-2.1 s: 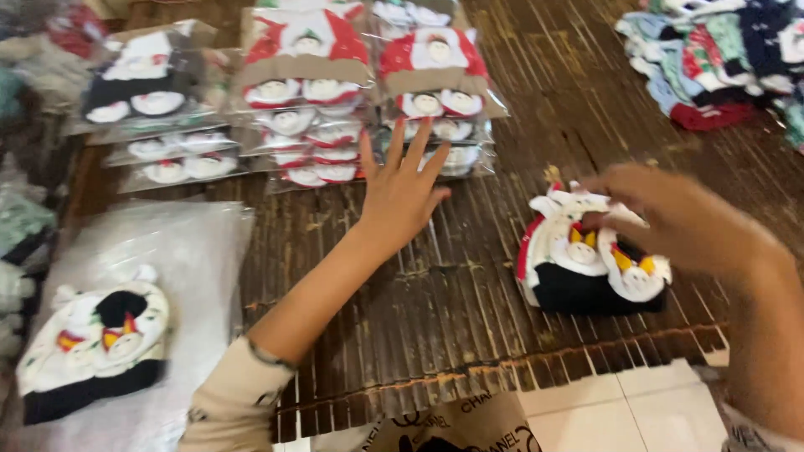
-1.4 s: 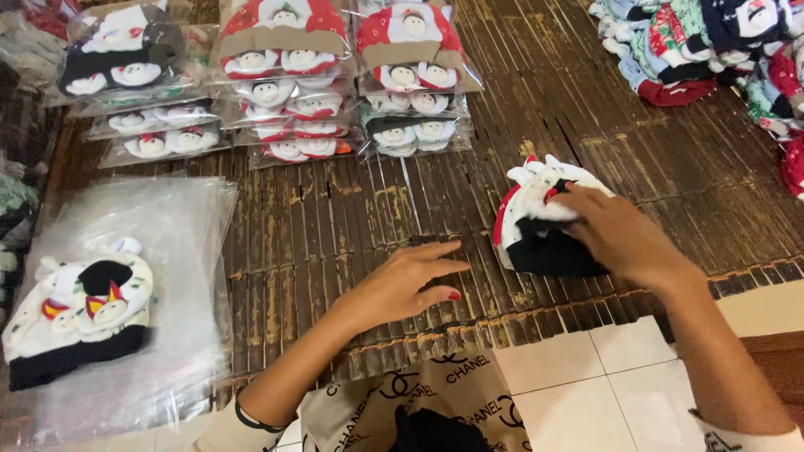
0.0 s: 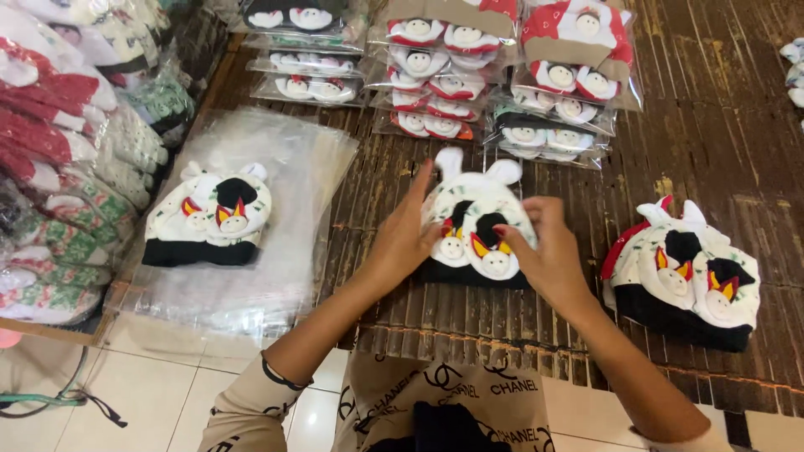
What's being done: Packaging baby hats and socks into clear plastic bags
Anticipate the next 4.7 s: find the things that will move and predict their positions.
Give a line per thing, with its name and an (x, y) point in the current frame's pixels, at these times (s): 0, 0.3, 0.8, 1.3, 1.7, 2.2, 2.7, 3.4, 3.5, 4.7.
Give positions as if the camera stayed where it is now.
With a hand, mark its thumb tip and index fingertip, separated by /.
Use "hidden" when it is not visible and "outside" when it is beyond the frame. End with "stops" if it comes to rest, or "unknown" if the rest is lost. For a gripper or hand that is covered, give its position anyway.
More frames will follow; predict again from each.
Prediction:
white baby hat with black brim: (476, 220) (467, 233) (476, 232) (473, 223) (465, 232) (469, 222) (464, 224) (459, 222) (459, 222) (469, 228)
white animal-face baby sock: (452, 237) (453, 242) (461, 235) (464, 227) (496, 215) (473, 266) (438, 281) (444, 283) stops
white animal-face baby sock: (494, 247) (492, 252) (549, 201) (554, 232) (554, 232) (554, 232) (554, 232) (554, 232) (554, 232) (560, 226)
left hand: (436, 228)/(428, 160) (431, 248)/(439, 230) (443, 263)/(444, 245) (426, 253)/(418, 251) (433, 272)/(435, 254) (433, 235)/(432, 233) (424, 258)/(435, 250) (423, 278)/(438, 259) (425, 275)/(437, 257) (471, 248)/(472, 246)
right hand: (502, 225)/(526, 204) (501, 254)/(497, 233) (570, 225)/(560, 195) (454, 262)/(449, 229) (522, 207)/(513, 203) (478, 288)/(475, 272) (439, 292)/(435, 269) (458, 292)/(455, 276) (452, 289)/(451, 280) (573, 242)/(574, 223)

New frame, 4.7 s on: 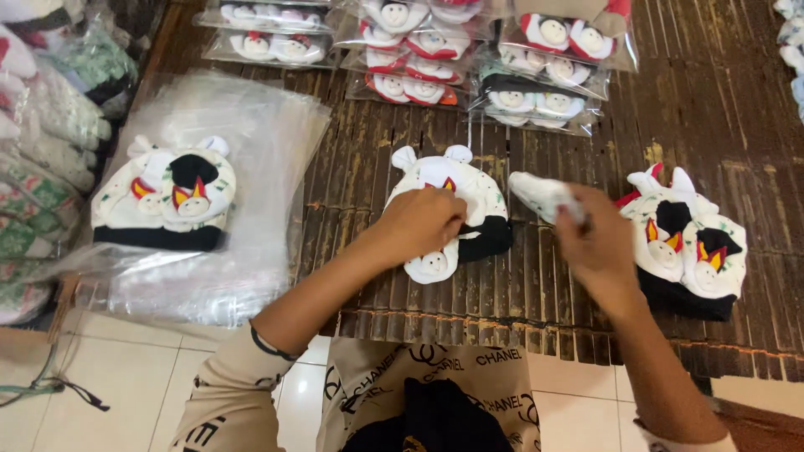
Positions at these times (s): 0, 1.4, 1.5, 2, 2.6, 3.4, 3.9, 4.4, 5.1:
white baby hat with black brim: (452, 203) (440, 194) (441, 195) (441, 195) (434, 194) (439, 204) (430, 206) stops
white animal-face baby sock: (546, 198) (478, 247) stops
clear plastic bag: hidden hidden hidden hidden hidden hidden (239, 200) (240, 173) (371, 191)
left hand: (455, 223)/(455, 222) (436, 253)/(432, 249) (434, 257)/(436, 247) (413, 255)/(420, 231) (404, 251)/(411, 240) (329, 226)/(331, 211) (225, 225)/(230, 225) (261, 200)/(260, 202) (399, 242)/(403, 214)
right hand: (560, 214)/(561, 194) (511, 263)/(499, 251) (481, 267)/(473, 256) (440, 275)/(436, 261) (429, 289)/(437, 291) (453, 282)/(447, 236) (454, 289)/(443, 242) (308, 252)/(307, 191) (443, 188)/(449, 207)

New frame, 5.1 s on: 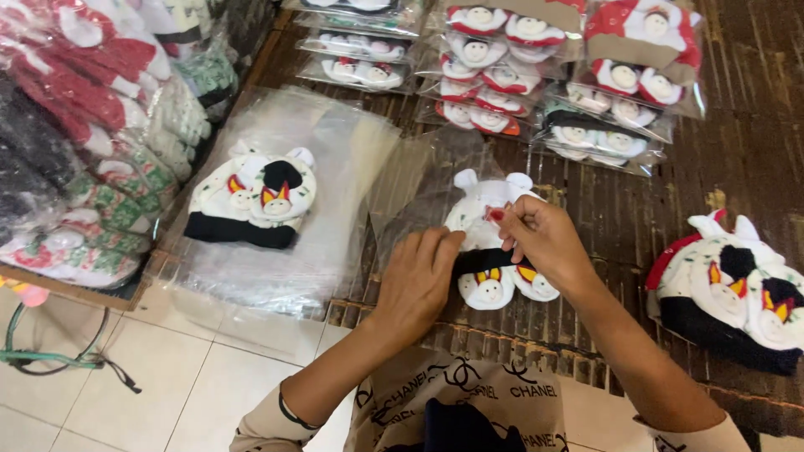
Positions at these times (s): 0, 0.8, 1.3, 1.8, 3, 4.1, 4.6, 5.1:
white baby hat with black brim: (490, 223) (506, 222) (560, 269) (561, 265) (666, 279) (594, 278) (583, 284) (584, 268)
white animal-face baby sock: (486, 288) (479, 282) (558, 335) (557, 337) (658, 379) hidden hidden hidden
white animal-face baby sock: (536, 281) (535, 276) (613, 304) hidden hidden hidden (620, 328) (618, 324)
clear plastic bag: (433, 207) (447, 175) (480, 183) (479, 197) (469, 205) (451, 196) (467, 200) (470, 206)
left hand: (456, 257)/(464, 232) (426, 210)/(422, 184) (510, 225)/(521, 212) (546, 277)/(537, 254) (510, 278)/(518, 270) (500, 257)/(518, 234) (507, 237)/(527, 227) (527, 248)/(545, 235)
right hand: (501, 212)/(504, 231) (531, 236)/(551, 229) (585, 266)/(597, 242) (528, 339)/(552, 285) (660, 359)/(688, 318) (590, 350)/(598, 306) (589, 331)/(579, 297) (577, 315)/(578, 285)

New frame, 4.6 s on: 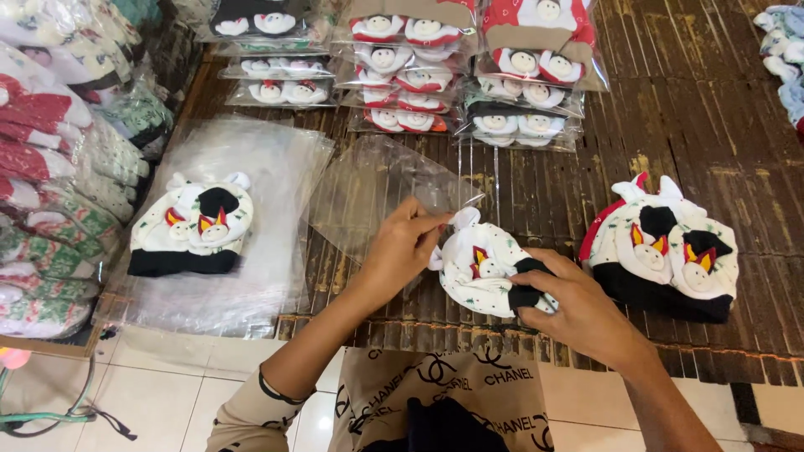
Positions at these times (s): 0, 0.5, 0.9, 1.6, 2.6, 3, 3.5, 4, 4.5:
white baby hat with black brim: (487, 266) (491, 251) (470, 253) (469, 244) (445, 227) (452, 226) (452, 203) stops
white animal-face baby sock: hidden hidden (516, 322) (481, 319) (441, 285) (446, 281) (436, 262) stops
white animal-face baby sock: (544, 301) (544, 298) (531, 295) (516, 296) (484, 277) (491, 277) (489, 244) (491, 242) (489, 250)
clear plastic bag: (389, 201) (391, 207) (422, 212) (445, 224) (443, 227) (455, 233) (454, 227) (458, 228) (458, 236)
left hand: (433, 231)/(451, 218) (451, 238)/(467, 223) (476, 254)/(496, 242) (479, 309)/(480, 263) (439, 290)/(458, 287) (466, 301)/(476, 263) (467, 310)/(481, 280) (384, 277)/(392, 257) (388, 278)/(386, 278)
right hand: (523, 309)/(510, 277) (515, 296)/(510, 266) (500, 297)/(497, 268) (531, 310)/(529, 284) (516, 285)/(511, 265) (464, 346)/(460, 316) (450, 275)/(437, 246) (584, 264)/(567, 269) (544, 255)/(534, 255)

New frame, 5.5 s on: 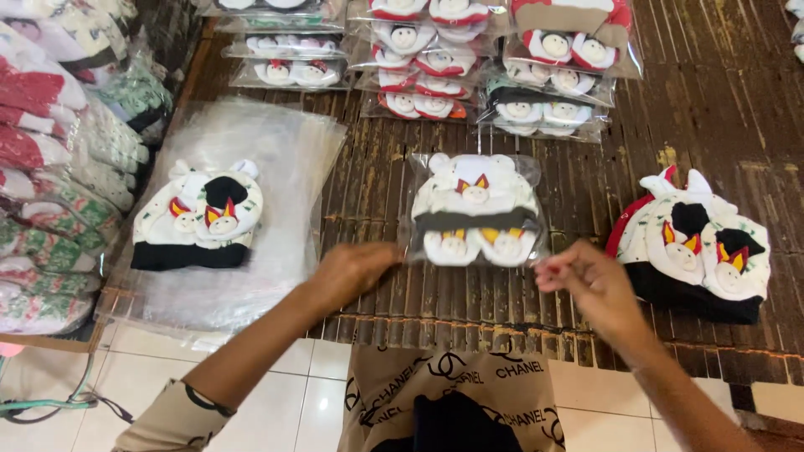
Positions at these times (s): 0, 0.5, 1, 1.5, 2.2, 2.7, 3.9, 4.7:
white baby hat with black brim: (475, 198) (474, 198) (477, 199) (530, 181) (689, 87) (673, 66) stops
white animal-face baby sock: (451, 246) (448, 254) (450, 258) (497, 246) (654, 134) (649, 107) stops
white animal-face baby sock: (506, 245) (502, 254) (502, 260) (561, 245) (711, 135) (698, 109) stops
clear plastic bag: (475, 211) (472, 214) (474, 216) (531, 200) (688, 103) (674, 80) stops
white baby hat with black brim: (693, 252) (693, 252) (693, 252) (693, 252) (693, 252) (693, 252) (504, 240) (480, 231)
white animal-face baby sock: (682, 242) (682, 242) (682, 242) (682, 242) (682, 242) (682, 242) (503, 194) (466, 218)
white animal-face baby sock: (732, 262) (732, 262) (732, 262) (732, 262) (732, 262) (732, 262) (552, 195) (533, 240)
left hand: (392, 258)/(402, 263) (379, 254)/(388, 228) (435, 235)/(418, 190) (484, 222)/(466, 167) (660, 135)/(671, 116) (615, 218)/(631, 209) (438, 168)/(488, 190) (442, 202)/(431, 123)
right hand: (557, 268)/(549, 265) (550, 260)/(549, 248) (530, 247)/(542, 209) (597, 226)/(609, 186) (726, 126)/(742, 98) (741, 97)/(753, 66) (564, 229)/(544, 201) (534, 229)/(548, 211)

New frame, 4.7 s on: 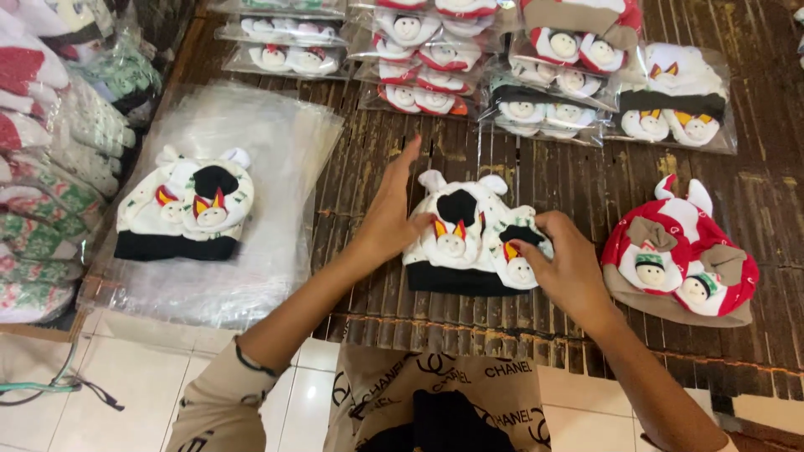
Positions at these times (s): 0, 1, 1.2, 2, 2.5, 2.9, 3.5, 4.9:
white baby hat with black brim: (467, 241) (464, 237) (463, 232) (473, 212) (466, 220) stops
white animal-face baby sock: (452, 230) (459, 223) (463, 224) (509, 248) (446, 284) (452, 279) (449, 287) (450, 290)
white animal-face baby sock: (519, 254) (575, 229) (575, 229) (575, 229) (575, 229) (575, 229) (575, 229) (491, 274)
left hand: (429, 213)/(419, 135) (440, 279)/(445, 257) (443, 269)/(446, 245) (458, 216)/(460, 211) (437, 263)/(445, 253) (428, 272)/(444, 255) (424, 279)/(454, 255) (475, 231)/(473, 229)
right hand: (520, 242)/(534, 225) (477, 234)/(469, 218) (470, 244)/(454, 223) (522, 269)/(518, 241) (453, 290)/(439, 271) (481, 298)/(474, 279) (452, 304)/(446, 295) (492, 297)/(471, 281)

